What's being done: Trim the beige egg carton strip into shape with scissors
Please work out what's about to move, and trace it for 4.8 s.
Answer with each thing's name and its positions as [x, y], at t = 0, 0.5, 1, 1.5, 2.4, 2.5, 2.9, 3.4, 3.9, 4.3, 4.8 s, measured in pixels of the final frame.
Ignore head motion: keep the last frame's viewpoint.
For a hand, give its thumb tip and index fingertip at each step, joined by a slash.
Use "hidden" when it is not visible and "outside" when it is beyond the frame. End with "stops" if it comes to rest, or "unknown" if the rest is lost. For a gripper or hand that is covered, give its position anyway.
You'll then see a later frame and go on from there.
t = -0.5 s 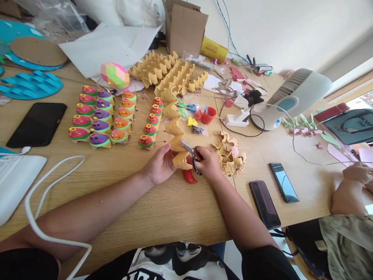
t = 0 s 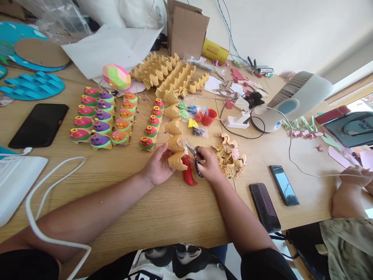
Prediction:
beige egg carton strip: [174, 131] [178, 131] [180, 133] [182, 136] stops
black-handled scissors: [195, 156] [198, 153] [198, 153] [197, 153] [197, 152] [197, 152] [197, 152] [197, 152] [197, 151] [197, 151] [202, 149]
left hand: [169, 141]/[179, 140] [173, 146]/[181, 143] [176, 149]/[183, 143] [177, 152]/[186, 145] [177, 151]/[185, 147] [176, 151]/[185, 147] [176, 150]/[185, 146] [176, 150]/[184, 146] stops
right hand: [188, 159]/[196, 160] [191, 156]/[200, 158] [191, 155]/[201, 159] [194, 155]/[199, 158] [192, 156]/[199, 159] [193, 156]/[199, 159] [192, 155]/[199, 159] [191, 154]/[199, 157] [192, 153]/[200, 156] [192, 153]/[201, 157] [196, 150]/[203, 157]

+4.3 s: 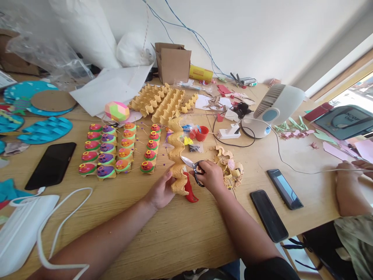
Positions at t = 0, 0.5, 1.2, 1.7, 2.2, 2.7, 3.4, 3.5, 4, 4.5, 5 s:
beige egg carton strip: [177, 157] [177, 157] [180, 160] [184, 163] [186, 178] [181, 172] [179, 174] stops
black-handled scissors: [194, 167] [198, 164] [198, 163] [205, 162] [205, 165] [197, 167] [194, 168] stops
left hand: [172, 170]/[181, 166] [172, 170]/[179, 165] [174, 173]/[180, 170] [179, 180]/[183, 169] [176, 178]/[184, 166] [179, 174]/[182, 164] [173, 172]/[175, 163] stops
right hand: [190, 170]/[199, 172] [193, 167]/[201, 172] [193, 167]/[201, 169] [193, 170]/[196, 167] [190, 176]/[195, 173] [186, 174]/[191, 171] [188, 175]/[198, 175] [189, 175]/[200, 175] stops

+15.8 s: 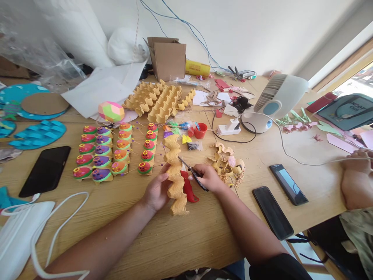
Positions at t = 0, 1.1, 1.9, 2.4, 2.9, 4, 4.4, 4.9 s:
black-handled scissors: [192, 171] [193, 172] [193, 172] [195, 169] [194, 168] stops
left hand: [169, 174]/[170, 164] [169, 174]/[171, 164] [169, 174]/[172, 163] [170, 174]/[172, 163] [176, 177]/[175, 163] [176, 176]/[175, 162] [174, 175]/[175, 163] [172, 175]/[176, 165]
right hand: [187, 178]/[199, 178] [187, 178]/[198, 178] [186, 179]/[197, 179] [188, 173]/[198, 175] [187, 172]/[200, 174] stops

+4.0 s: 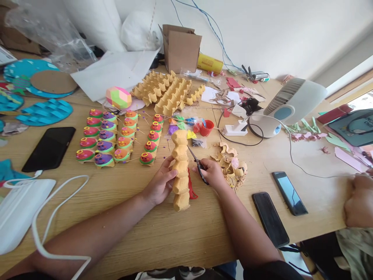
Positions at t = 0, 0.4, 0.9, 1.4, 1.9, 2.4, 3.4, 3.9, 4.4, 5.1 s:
beige egg carton strip: [181, 169] [181, 168] [182, 172] [180, 174] [181, 176] [183, 177] [184, 179] [185, 174] [185, 174] [179, 179]
black-handled scissors: [198, 163] [200, 162] [197, 162] [197, 162] [198, 162] [197, 162] [198, 164] [204, 161] [206, 160] [201, 161]
left hand: [178, 170]/[178, 156] [177, 170]/[178, 157] [174, 170]/[179, 160] [171, 169]/[178, 162] [173, 172]/[180, 164] [174, 173]/[182, 167] [175, 175]/[187, 163] [180, 175]/[183, 161] [183, 177]/[185, 162] [174, 163]/[180, 161]
right hand: [190, 167]/[204, 171] [192, 165]/[204, 170] [191, 167]/[202, 170] [191, 167]/[200, 170] [191, 167]/[202, 170] [190, 167]/[202, 171] [189, 169]/[200, 173] [199, 165]/[195, 167] [192, 167]/[196, 164] [190, 168]/[193, 167]

